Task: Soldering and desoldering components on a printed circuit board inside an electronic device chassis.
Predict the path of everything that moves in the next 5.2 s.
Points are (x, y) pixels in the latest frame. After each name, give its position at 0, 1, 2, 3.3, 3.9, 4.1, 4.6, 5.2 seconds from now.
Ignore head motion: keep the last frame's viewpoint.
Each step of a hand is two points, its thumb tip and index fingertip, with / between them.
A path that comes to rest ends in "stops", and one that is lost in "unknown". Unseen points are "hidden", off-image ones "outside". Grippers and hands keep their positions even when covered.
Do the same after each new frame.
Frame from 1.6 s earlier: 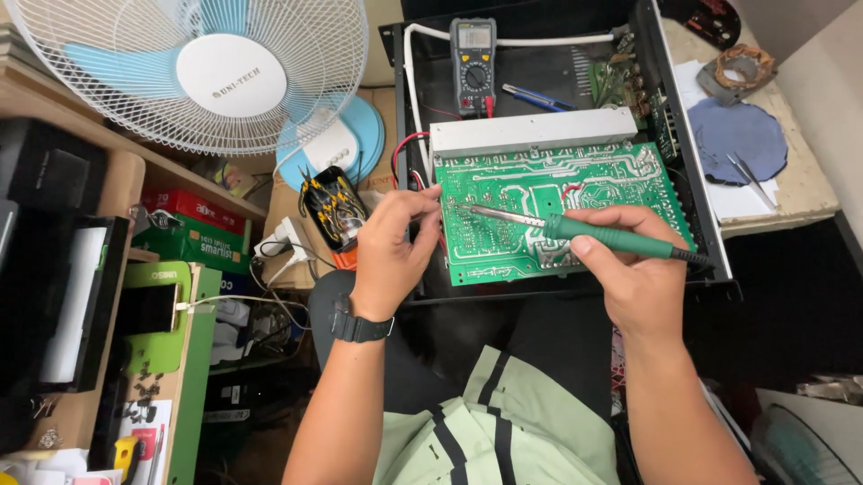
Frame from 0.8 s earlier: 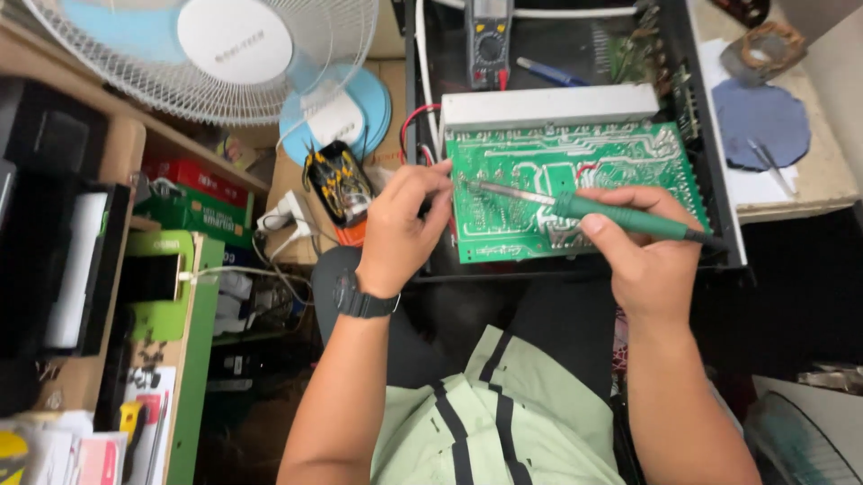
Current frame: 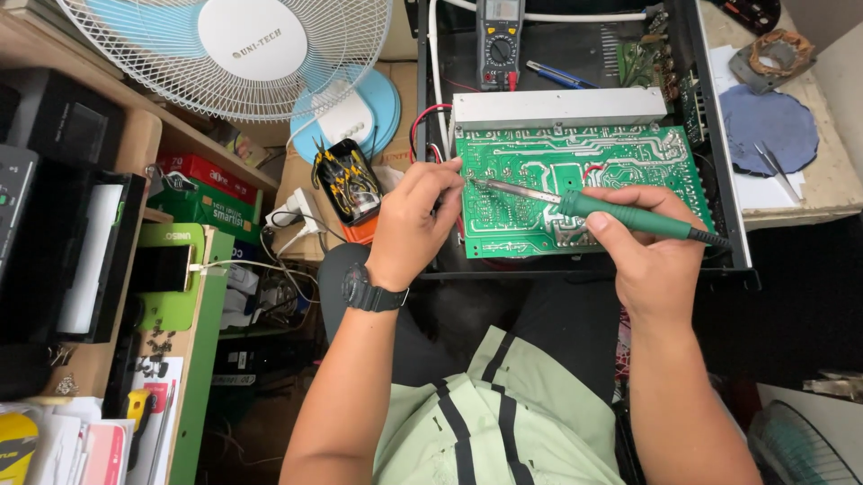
green-handled soldering iron: (591, 207) (589, 209) (590, 208) (584, 227) (586, 228) (628, 202) (637, 205) (597, 228)
right hand: (593, 214)/(609, 200) (592, 216)/(610, 201) (593, 214)/(609, 201) (581, 236)/(602, 225) (585, 245)/(603, 229) (636, 210)/(648, 195) (649, 206)/(666, 204) (599, 228)/(619, 225)

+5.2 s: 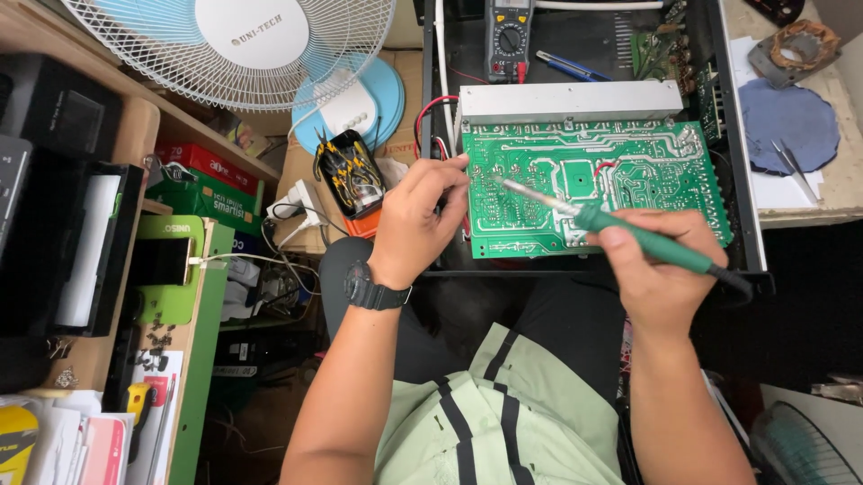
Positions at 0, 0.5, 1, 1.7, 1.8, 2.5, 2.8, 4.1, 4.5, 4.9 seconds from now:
green-handled soldering iron: (610, 226) (593, 235) stops
right hand: (611, 226)/(632, 223) (588, 242)/(611, 232) (584, 242)/(606, 232) (584, 242)/(607, 230) (585, 242)/(607, 231) (583, 243)/(606, 231) (580, 245)/(604, 232) (578, 249)/(602, 234) (578, 249)/(603, 233) (585, 248)/(610, 233)

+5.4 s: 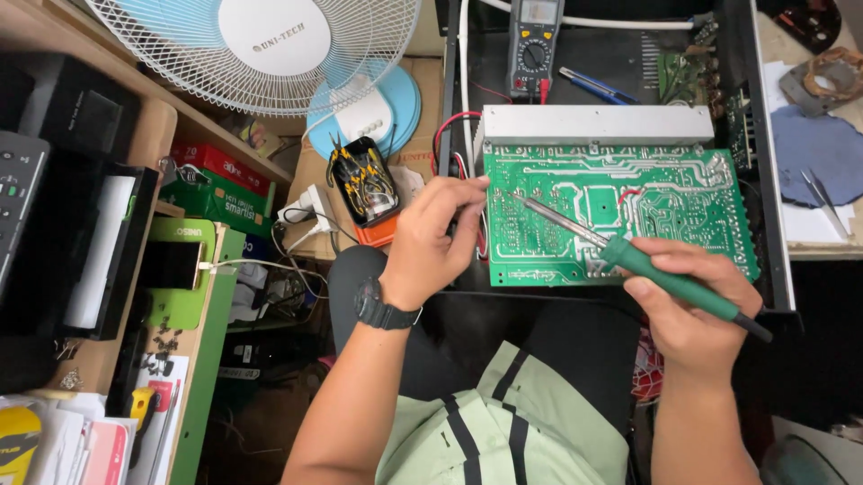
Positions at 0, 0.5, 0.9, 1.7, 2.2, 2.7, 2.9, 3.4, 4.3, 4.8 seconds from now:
green-handled soldering iron: (634, 260) (634, 262) (633, 262) (627, 259) (623, 259) (620, 258) (620, 258) (620, 259) (658, 230) (658, 211)
green circuit board with aluminium heatsink: (611, 203) (608, 195) (606, 192) (602, 189) (607, 191) (609, 195) (608, 195) (609, 196) (609, 200) (591, 198)
right hand: (629, 278)/(655, 262) (633, 284)/(658, 265) (631, 283)/(656, 264) (623, 281)/(645, 261) (620, 281)/(640, 261) (617, 279)/(638, 263) (616, 279)/(638, 261) (616, 279)/(637, 261) (650, 250)/(676, 233) (656, 227)/(680, 204)

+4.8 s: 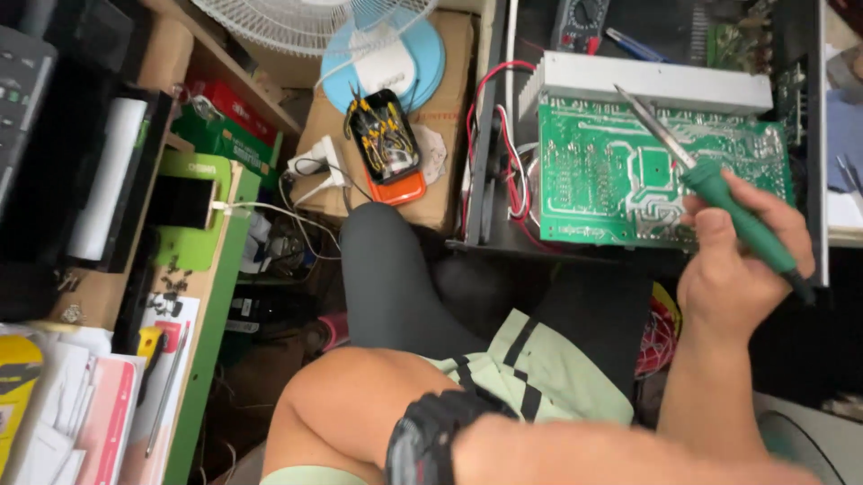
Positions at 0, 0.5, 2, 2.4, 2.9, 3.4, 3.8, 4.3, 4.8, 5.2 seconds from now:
green-handled soldering iron: (715, 190) (712, 193) (700, 230) (700, 231) (699, 233) (701, 241) (701, 240) (715, 223) stops
right hand: (712, 206)/(737, 184) (719, 213)/(739, 190) (719, 241)/(728, 224) (718, 243)/(730, 226) (718, 244)/(727, 227) (719, 251)/(731, 234) (720, 250)/(730, 233) (734, 234)/(745, 217) stops

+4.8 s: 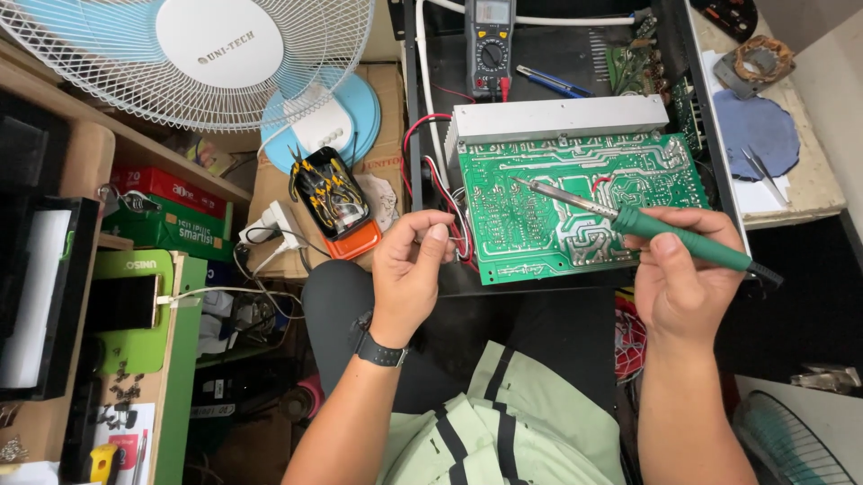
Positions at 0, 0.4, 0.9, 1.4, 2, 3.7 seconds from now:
green-handled soldering iron: (643, 226) (644, 225) (640, 239) (684, 236) outside hidden
green circuit board with aluminium heatsink: (580, 195) (582, 195) (583, 194) (582, 191) (575, 186) (581, 166)
left hand: (439, 230)/(451, 222) (470, 274)/(488, 274) (466, 276)/(482, 278) (464, 273)/(484, 276) (464, 267)/(470, 248) (468, 255)/(506, 230)
right hand: (662, 237)/(669, 219) (663, 235)/(671, 218) (658, 243)/(660, 226) (717, 248)/(718, 231) outside (740, 160)/(722, 142)

